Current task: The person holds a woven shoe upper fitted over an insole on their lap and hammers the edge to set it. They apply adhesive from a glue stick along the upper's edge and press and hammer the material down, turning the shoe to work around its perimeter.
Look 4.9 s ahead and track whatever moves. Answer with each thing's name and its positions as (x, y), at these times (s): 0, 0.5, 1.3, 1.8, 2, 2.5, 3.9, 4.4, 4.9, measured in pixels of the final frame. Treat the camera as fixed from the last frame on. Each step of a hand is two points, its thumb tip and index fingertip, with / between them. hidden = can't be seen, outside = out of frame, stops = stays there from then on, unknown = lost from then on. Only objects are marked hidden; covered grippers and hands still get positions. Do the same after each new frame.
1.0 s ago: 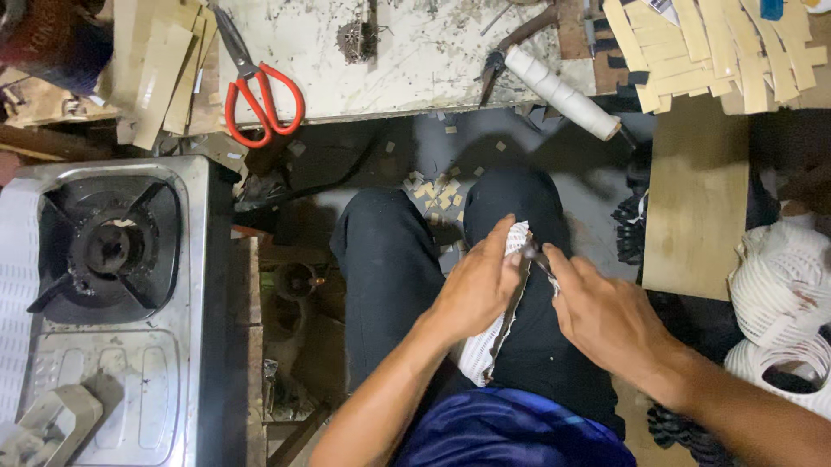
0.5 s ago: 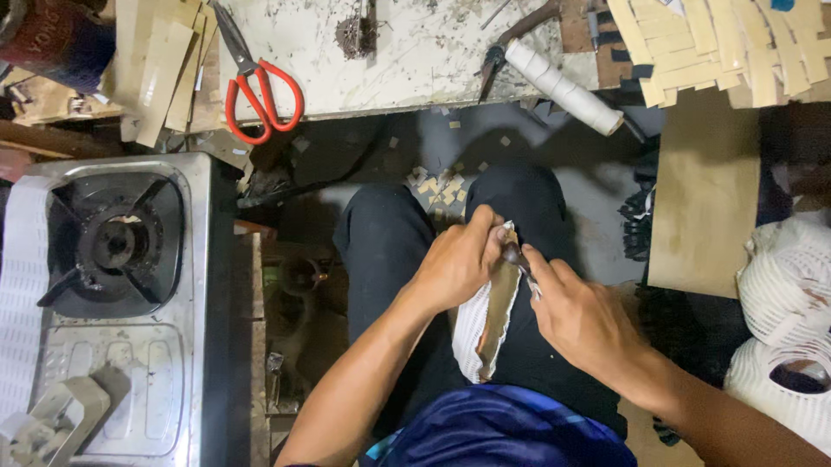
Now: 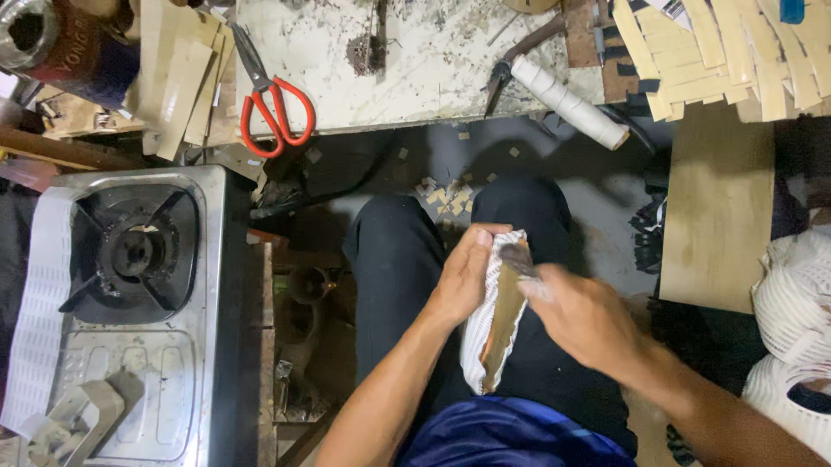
white woven shoe on a last: (496, 311) (496, 307) (496, 302) (516, 327) (513, 329) (458, 300) (525, 318) (536, 329) (545, 329)
metal pincers with white-wrapped handles: (526, 274) (558, 308) (532, 267) (583, 313) (565, 304) (541, 202) (591, 320) (601, 325) (601, 317)
left hand: (483, 235)/(506, 234) (476, 228)/(505, 225) (476, 233)/(504, 222) (513, 284)/(533, 257) (514, 278)/(524, 260) (431, 228)/(442, 216) (526, 326)/(521, 277) (551, 340)/(545, 288) (559, 335)/(552, 283)
right hand: (539, 298)/(544, 289) (537, 314)/(542, 298) (542, 294)/(552, 289) (592, 331)/(584, 343) (567, 329)/(586, 349) (550, 217)/(562, 213) (612, 348)/(622, 348) (659, 354)/(673, 360) (664, 341)/(640, 332)

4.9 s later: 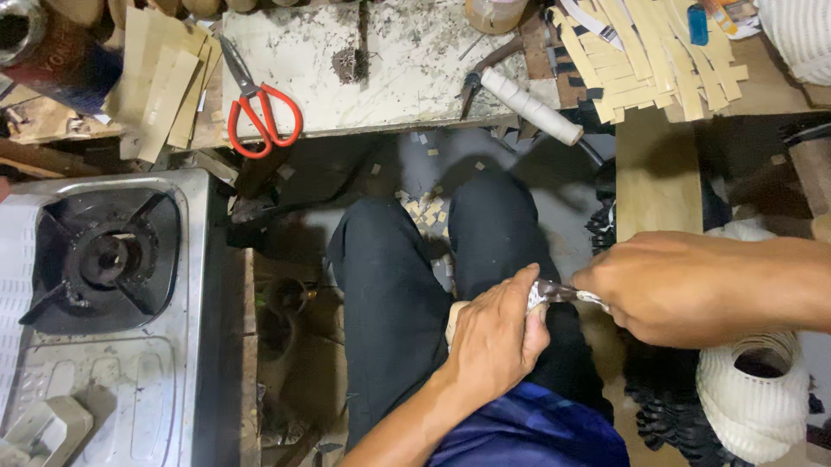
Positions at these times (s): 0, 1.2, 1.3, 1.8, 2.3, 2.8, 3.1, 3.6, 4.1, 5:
white woven shoe on a last: (526, 306) (472, 280) (466, 273) (465, 283) (430, 245) (422, 258) (433, 268) (450, 269) (424, 269) (437, 271)
metal pincers with white-wrapped handles: (571, 294) (524, 272) (514, 250) (503, 237) (466, 238) (447, 266) (474, 273) (487, 276) (460, 270) (487, 290)
left hand: (539, 311)/(529, 265) (466, 287)/(463, 233) (449, 269)/(447, 213) (437, 261)/(441, 209) (410, 253)/(405, 197) (396, 255)/(411, 220) (424, 278)/(419, 231) (466, 299)/(446, 243) (408, 275)/(416, 229) (450, 304)/(439, 257)
right hand: (624, 308)/(604, 305) (550, 302)/(526, 251) (541, 280)/(518, 229) (545, 263)/(507, 214) (507, 247)/(461, 207) (475, 277)/(449, 238) (489, 297)/(473, 284) (559, 291)/(490, 258) (483, 291)/(451, 249) (528, 313)/(483, 278)

